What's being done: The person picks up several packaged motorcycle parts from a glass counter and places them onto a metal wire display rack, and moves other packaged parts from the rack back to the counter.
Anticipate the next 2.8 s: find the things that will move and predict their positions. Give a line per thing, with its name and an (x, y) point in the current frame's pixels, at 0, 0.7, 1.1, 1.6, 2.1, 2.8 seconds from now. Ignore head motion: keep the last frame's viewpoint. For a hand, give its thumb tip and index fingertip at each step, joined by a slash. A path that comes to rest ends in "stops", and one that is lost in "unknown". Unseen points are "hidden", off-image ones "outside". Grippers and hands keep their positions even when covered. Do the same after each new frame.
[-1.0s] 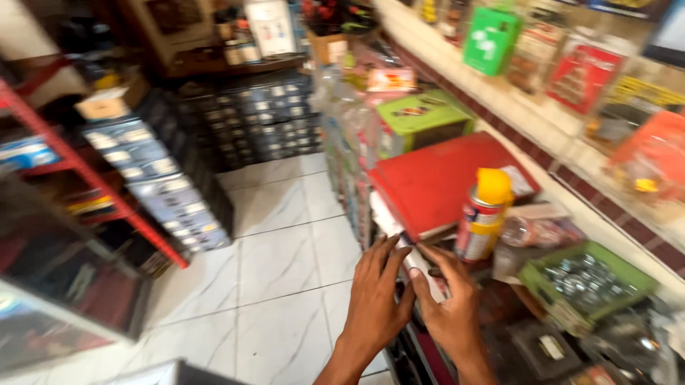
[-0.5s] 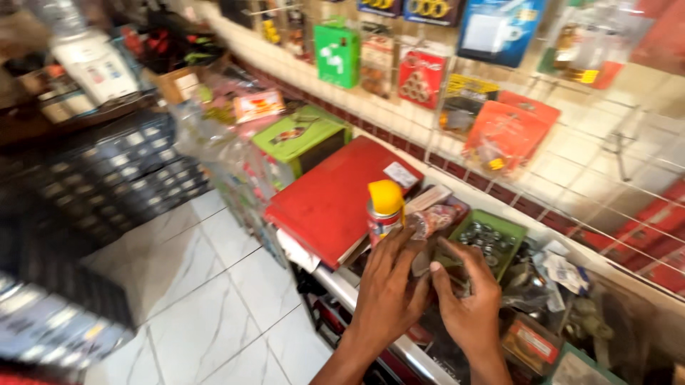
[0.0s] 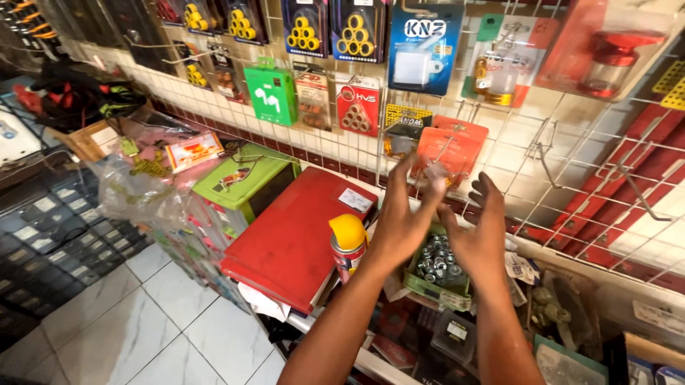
orange blister pack with small gold part: (444, 158) (443, 161) (439, 182) (435, 187) (432, 202) (331, 325)
left hand: (440, 186)/(413, 153) (445, 146)/(425, 125) (449, 147)/(439, 141) (444, 153)/(447, 158) (437, 234)/(430, 207) outside/(319, 376)
right hand: (443, 208)/(484, 174) (433, 188)/(457, 165) (438, 211)/(456, 184) (434, 222)/(454, 191) (439, 248)/(454, 213) outside/(351, 347)

